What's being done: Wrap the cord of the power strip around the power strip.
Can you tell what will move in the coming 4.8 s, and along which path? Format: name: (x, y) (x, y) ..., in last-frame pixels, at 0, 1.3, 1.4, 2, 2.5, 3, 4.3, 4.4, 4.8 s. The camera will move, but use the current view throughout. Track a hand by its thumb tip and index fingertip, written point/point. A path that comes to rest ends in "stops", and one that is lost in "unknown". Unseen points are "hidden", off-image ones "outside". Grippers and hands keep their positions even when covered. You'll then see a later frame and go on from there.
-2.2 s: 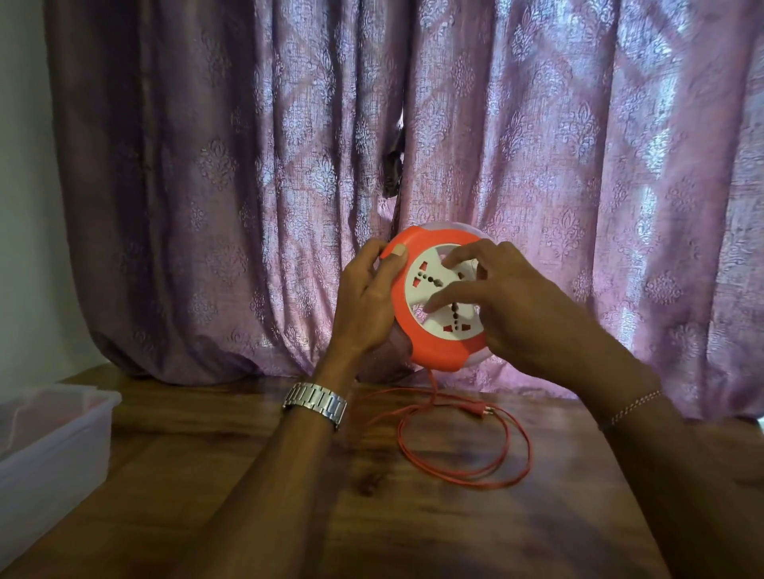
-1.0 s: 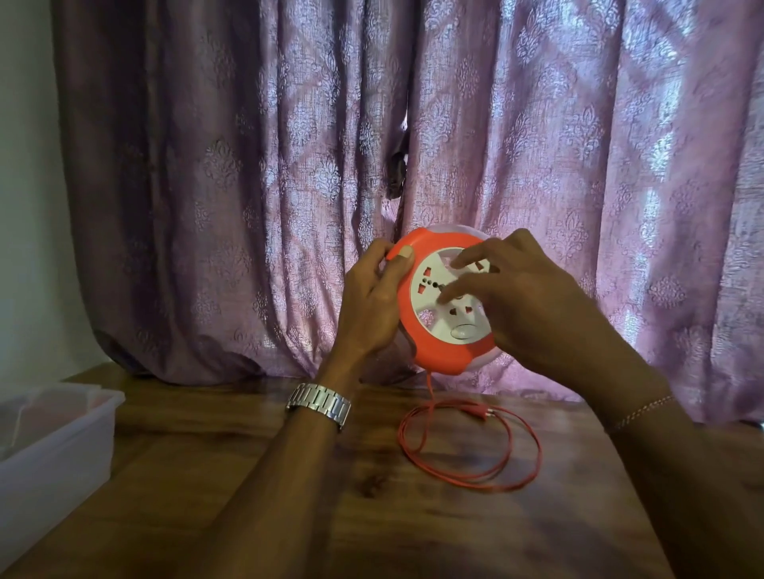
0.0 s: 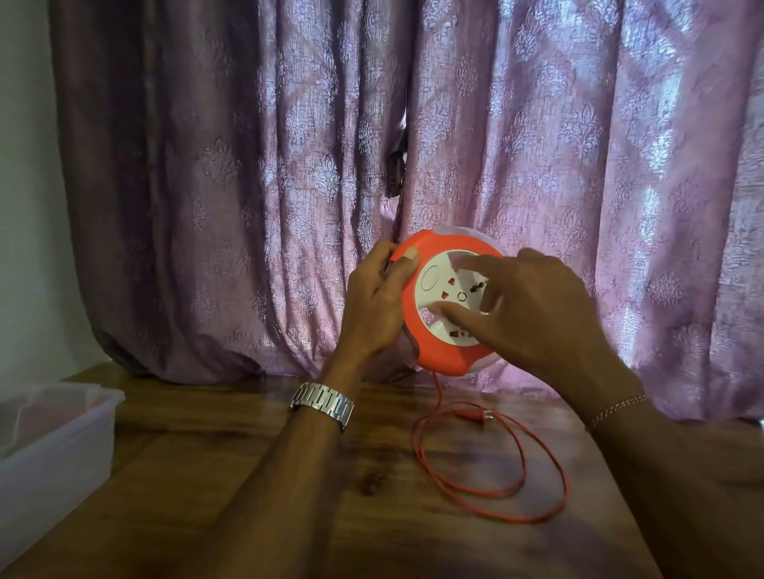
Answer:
right hand: (433, 307)/(454, 261) (441, 310)/(453, 268) (463, 303)/(447, 288) (472, 309)/(421, 288) (442, 290)/(458, 254) (473, 315)/(424, 296) (478, 315)/(428, 307) (478, 305)/(428, 304) (441, 323)/(446, 261)

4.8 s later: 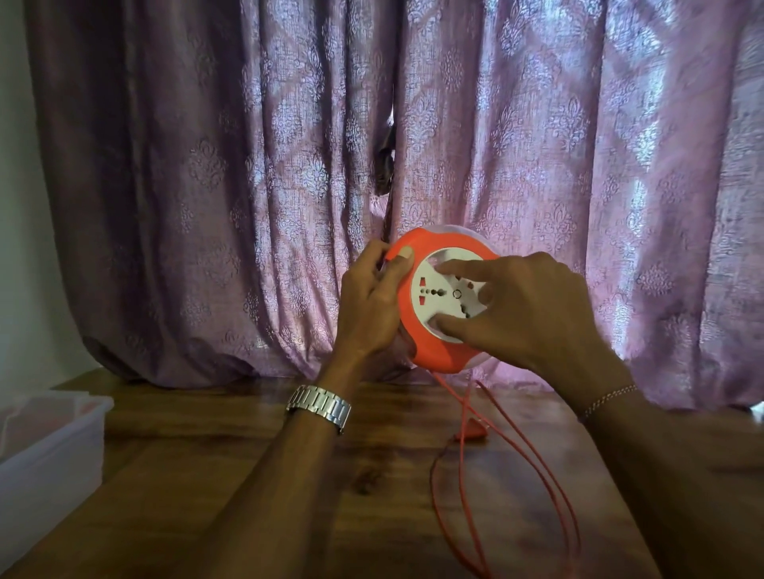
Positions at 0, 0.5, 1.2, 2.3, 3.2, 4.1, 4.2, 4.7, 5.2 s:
round orange and white power strip reel: (451, 297) (432, 284) (446, 293) (439, 290) (447, 295) (447, 292) (446, 292) (443, 290) (450, 291)
left hand: (409, 251)/(402, 275) (384, 242)/(376, 268) (403, 243)/(399, 268) (396, 243)/(388, 268) (403, 245)/(395, 272) (403, 243)/(394, 270) (401, 244)/(395, 270) (398, 242)/(397, 265) (406, 245)/(401, 269)
right hand: (430, 320)/(434, 258) (446, 293)/(442, 263) (459, 317)/(420, 280) (468, 311)/(420, 311) (451, 295)/(444, 273) (416, 305)/(442, 247) (419, 301)/(445, 247) (472, 324)/(420, 308) (442, 321)/(425, 261)

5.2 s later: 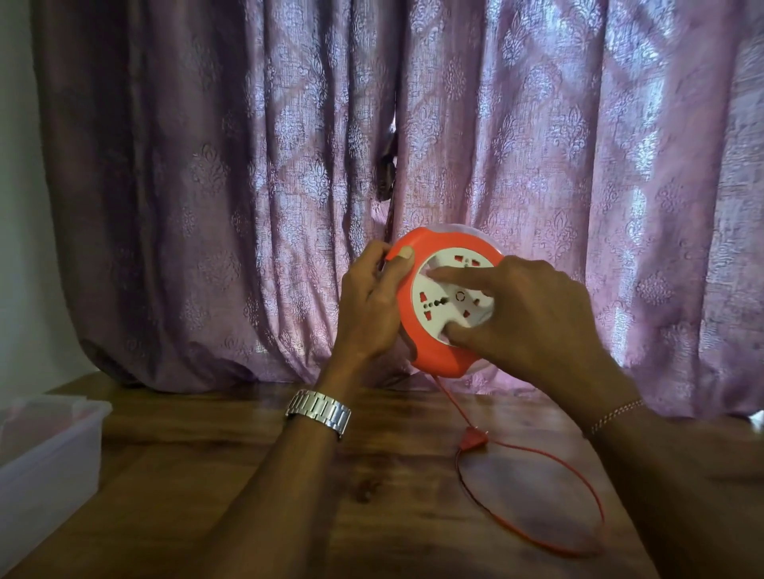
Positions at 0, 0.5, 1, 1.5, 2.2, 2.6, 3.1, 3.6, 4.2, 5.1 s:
right hand: (444, 329)/(428, 269) (436, 295)/(458, 263) (471, 311)/(419, 297) (420, 308)/(448, 251) (468, 327)/(423, 312) (441, 321)/(429, 262) (437, 303)/(442, 277) (469, 316)/(421, 310) (477, 338)/(425, 304) (488, 321)/(425, 310)

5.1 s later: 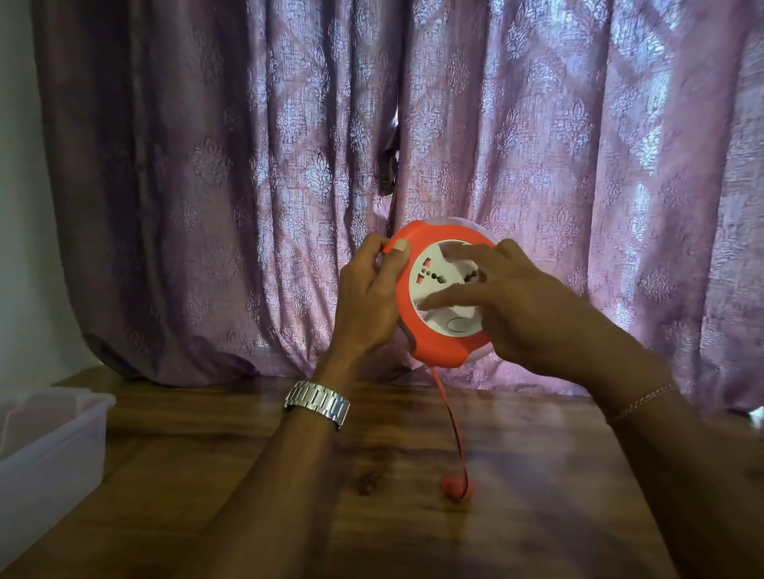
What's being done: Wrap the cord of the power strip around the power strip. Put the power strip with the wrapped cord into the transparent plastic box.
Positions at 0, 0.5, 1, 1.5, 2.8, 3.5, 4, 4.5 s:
round orange and white power strip reel: (448, 290) (453, 299) (449, 290) (452, 296) (449, 296) (459, 282) (366, 323) (210, 335)
transparent plastic box with red latches: (45, 462) (45, 462) (45, 462) (45, 462) (45, 462) (45, 462) (45, 462) outside
left hand: (403, 241)/(400, 268) (415, 244)/(410, 271) (400, 240)/(396, 270) (408, 243)/(402, 270) (404, 246)/(395, 274) (404, 233)/(407, 258) (244, 290)/(284, 325) (20, 459)/outside
right hand: (490, 315)/(427, 304) (460, 320)/(418, 294) (429, 302)/(442, 254) (473, 314)/(427, 310) (429, 310)/(441, 249) (471, 287)/(473, 281) (367, 342)/(384, 320) (142, 360)/(183, 343)

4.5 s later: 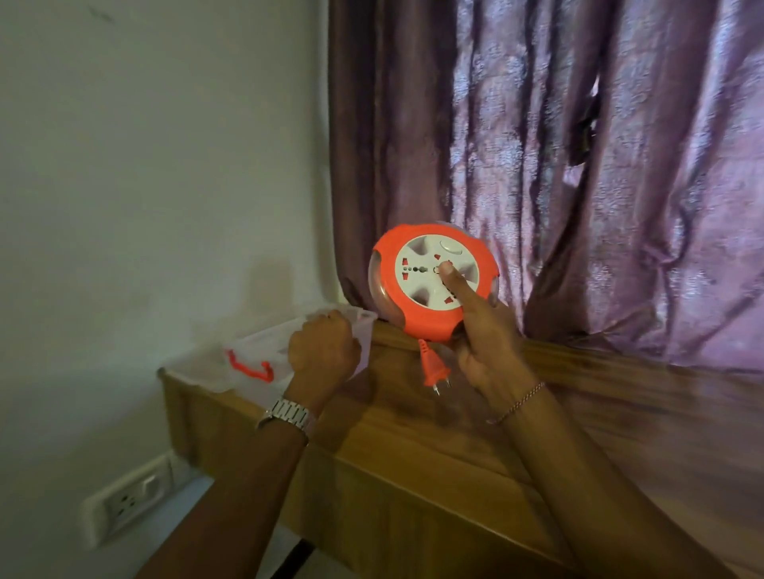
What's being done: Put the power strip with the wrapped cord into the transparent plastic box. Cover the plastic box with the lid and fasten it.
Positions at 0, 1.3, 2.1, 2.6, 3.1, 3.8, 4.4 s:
round orange and white power strip reel: (433, 277) (632, 265) (566, 383) (562, 391) stops
transparent plastic box with red latches: (298, 355) (578, 403) (581, 410) (582, 407) (573, 404) stops
transparent plastic lid: (203, 370) (203, 370) (203, 370) (203, 370) (203, 370) (253, 351) (246, 358)
left hand: (351, 329)/(335, 324) (610, 394)/(590, 399) (564, 394)/(547, 381) (568, 394)/(551, 381) (504, 363)/(481, 329) (249, 352)/(216, 343) (190, 372)/(183, 381)
right hand: (437, 270)/(443, 269) (696, 239)/(673, 255) (590, 371)/(587, 375) (587, 367)/(588, 371) (515, 312)/(528, 309) (311, 333)/(312, 331) (282, 333)/(287, 329)

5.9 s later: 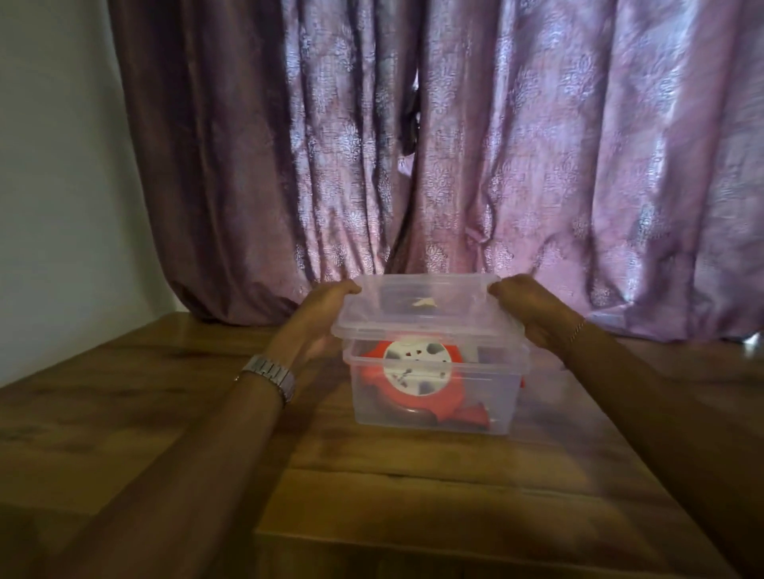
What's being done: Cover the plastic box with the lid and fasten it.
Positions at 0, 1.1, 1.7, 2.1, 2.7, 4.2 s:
round orange and white power strip reel: (418, 374) (418, 374) (418, 374) (418, 374) (418, 374) (138, 382)
transparent plastic box with red latches: (436, 384) (436, 384) (427, 389) (426, 389) (432, 389) (156, 392)
transparent plastic lid: (426, 306) (445, 339) (452, 338) (452, 338) (447, 338) (94, 343)
left hand: (355, 290)/(360, 299) (360, 333)/(367, 341) (369, 336)/(362, 348) (371, 336)/(361, 350) (362, 330)/(346, 334) (19, 364)/outside
right hand: (493, 293)/(485, 299) (497, 326)/(494, 347) (491, 324)/(534, 342) (491, 327)/(533, 343) (486, 330)/(535, 342) (205, 314)/(214, 313)

